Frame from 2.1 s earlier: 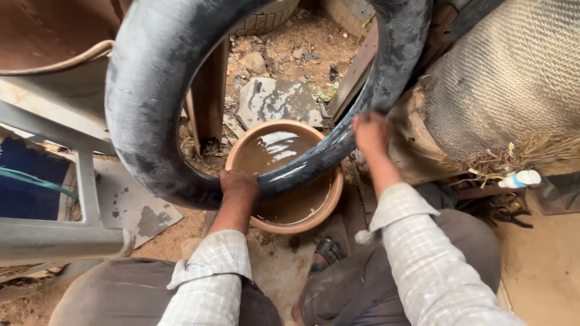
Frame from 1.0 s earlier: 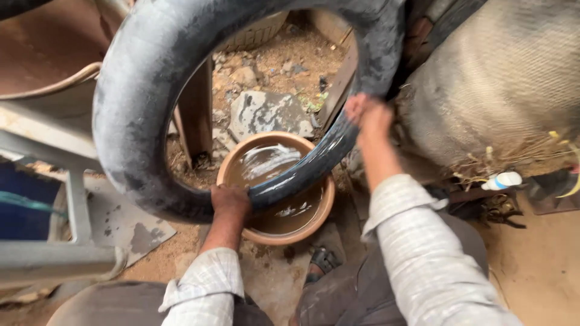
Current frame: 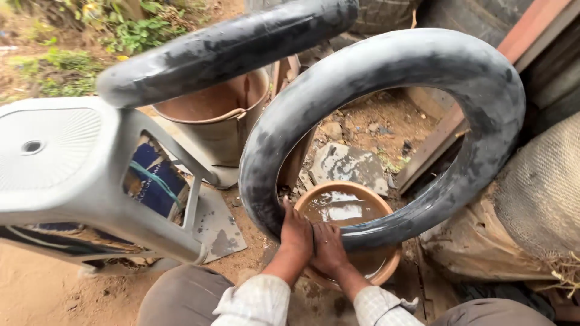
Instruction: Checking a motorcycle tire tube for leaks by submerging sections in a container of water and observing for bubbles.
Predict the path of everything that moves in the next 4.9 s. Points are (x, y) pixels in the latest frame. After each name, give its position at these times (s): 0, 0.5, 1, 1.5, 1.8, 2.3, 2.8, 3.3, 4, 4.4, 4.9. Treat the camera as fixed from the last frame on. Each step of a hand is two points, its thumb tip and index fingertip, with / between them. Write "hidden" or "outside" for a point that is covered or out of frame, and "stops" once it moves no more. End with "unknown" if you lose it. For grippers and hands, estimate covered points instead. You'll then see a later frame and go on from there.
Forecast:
black inflated inner tube with blue stripe: (381, 143) (338, 164) (354, 177) (364, 205) (392, 204) (380, 222) (379, 222) (387, 231) (391, 227) (397, 226) (381, 225)
left hand: (309, 236)/(302, 220) (287, 200)/(237, 158) (352, 213)/(324, 153) (406, 189)/(355, 133) (405, 256)/(352, 185) (358, 172)/(342, 137) (360, 182)/(342, 142) (372, 208)/(352, 162) (448, 290)/(458, 223) (460, 256)/(370, 161) (365, 280)/(359, 234)
right hand: (303, 250)/(309, 224) (261, 282)/(270, 242) (306, 292)/(341, 222) (350, 316)/(348, 238) (402, 282)/(384, 220) (355, 325)/(396, 286) (384, 163)/(391, 114) (413, 123)/(408, 88) (406, 84)/(405, 57) (412, 89)/(412, 65) (404, 202)/(401, 144)

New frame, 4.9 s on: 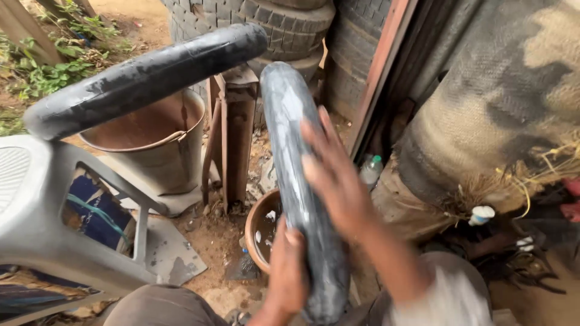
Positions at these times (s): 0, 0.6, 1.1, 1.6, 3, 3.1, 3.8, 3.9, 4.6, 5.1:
black inflated inner tube with blue stripe: (306, 190) (317, 201) (310, 181) (320, 176) (295, 185) (301, 182) (304, 189) (310, 187) (305, 191) (311, 188)
left hand: (301, 234)/(298, 209) (286, 183)/(299, 178) (277, 164)/(275, 154) (357, 268)/(356, 223) (284, 155)/(258, 134) (295, 168)/(274, 143) (283, 179)/(275, 154) (302, 201)/(280, 168) (319, 110)/(305, 80) (331, 283)/(283, 233)
right hand: (312, 163)/(306, 125) (297, 104)/(287, 88) (314, 287)/(336, 244) (367, 221)/(344, 209) (300, 241)/(319, 196) (311, 202)/(317, 158) (318, 263)/(332, 217) (333, 253)/(335, 214) (335, 234)/(326, 205) (348, 223)/(331, 203)

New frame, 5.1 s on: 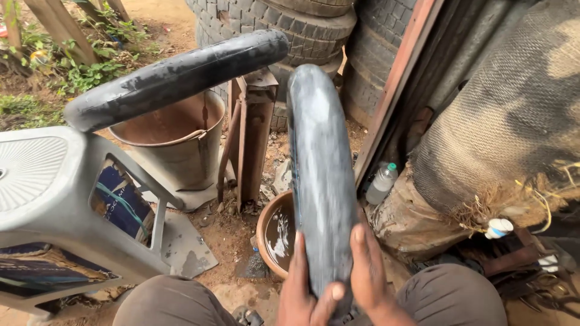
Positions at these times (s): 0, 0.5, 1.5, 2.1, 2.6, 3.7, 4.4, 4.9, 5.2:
black inflated inner tube with blue stripe: (324, 190) (309, 189) (318, 194) (321, 194) (330, 190) (326, 192) (328, 187) (326, 195) (305, 190)
left hand: (341, 285)/(293, 233) (289, 166)/(275, 141) (289, 174)/(284, 151) (294, 180)/(287, 157) (347, 261)/(307, 209) (342, 274)/(300, 232) (357, 262)/(342, 217) (348, 283)/(298, 218) (284, 209)/(268, 177)
right hand: (360, 227)/(343, 206) (306, 264)/(315, 219) (318, 315)/(320, 290) (305, 135)/(303, 104) (355, 274)/(352, 243) (360, 270)/(347, 250) unknown

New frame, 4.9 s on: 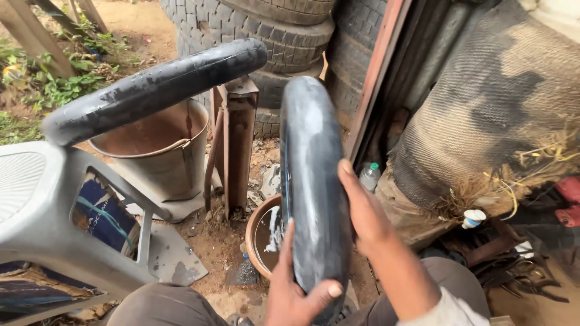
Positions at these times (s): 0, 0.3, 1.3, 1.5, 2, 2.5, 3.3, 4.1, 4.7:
black inflated inner tube with blue stripe: (315, 197) (295, 192) (309, 198) (311, 200) (310, 196) (333, 193) (323, 195) (321, 198) (312, 196)
left hand: (337, 281)/(290, 220) (275, 211)/(260, 182) (280, 210)/(281, 185) (288, 219)/(287, 190) (283, 212)/(283, 188) (352, 279)/(345, 248) (352, 308)/(327, 278) (347, 302)/(308, 257) (291, 208)/(287, 184)
right hand: (351, 167)/(324, 170) (304, 241)/(324, 194) (311, 293)/(320, 259) (312, 169)/(314, 132) (308, 212)/(318, 165) (370, 296)/(370, 270) (353, 267)/(347, 243) (355, 262)/(342, 233) (325, 248)/(340, 203)

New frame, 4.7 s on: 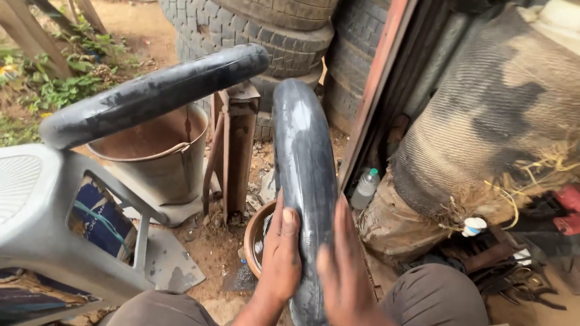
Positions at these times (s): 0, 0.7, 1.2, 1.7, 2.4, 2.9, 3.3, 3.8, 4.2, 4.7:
black inflated inner tube with blue stripe: (308, 199) (307, 197) (305, 200) (287, 195) (319, 206) (336, 192) (321, 207) (328, 189) (304, 195) (315, 205)
left hand: (287, 211)/(282, 187) (282, 211)/(282, 187) (277, 214)/(282, 192) (265, 218)/(277, 198) (339, 183)/(303, 141) (373, 290)/(359, 240) (336, 164)/(293, 128) (355, 212)/(302, 168) (301, 188)/(280, 164) (300, 203)/(291, 179)
right hand: (321, 251)/(335, 206) (298, 155)/(297, 121) (309, 204)/(311, 163) (293, 235)/(305, 189) (357, 239)/(342, 217) (382, 232)/(360, 219) (364, 215)/(345, 202) (364, 143)/(341, 143) (323, 197)/(328, 154) (308, 153)/(300, 120)

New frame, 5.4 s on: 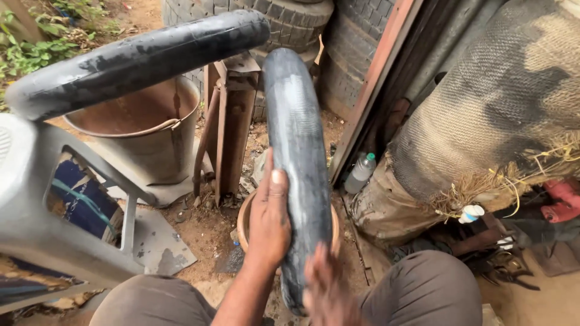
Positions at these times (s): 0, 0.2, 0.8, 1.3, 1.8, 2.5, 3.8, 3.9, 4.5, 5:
black inflated inner tube with blue stripe: (301, 179) (305, 190) (313, 184) (322, 185) (317, 189) (305, 185) (334, 185) (331, 187) (311, 195) (305, 191)
left hand: (278, 176)/(272, 152) (284, 185)/(277, 160) (338, 192)/(310, 146) (354, 249)/(302, 199) (336, 154)/(320, 153) (275, 107)/(302, 122) (339, 208)/(307, 169) (348, 247)/(314, 198) (311, 117)/(293, 84) (313, 265)/(286, 221)
right hand: (310, 296)/(319, 262) (298, 153)/(291, 119) (308, 91)/(317, 71) (312, 90)/(321, 70) (310, 92)/(321, 71) (305, 298)/(308, 272) (355, 212)/(349, 197) (362, 164)/(350, 155) (334, 168)/(331, 142) (325, 220)/(338, 176)

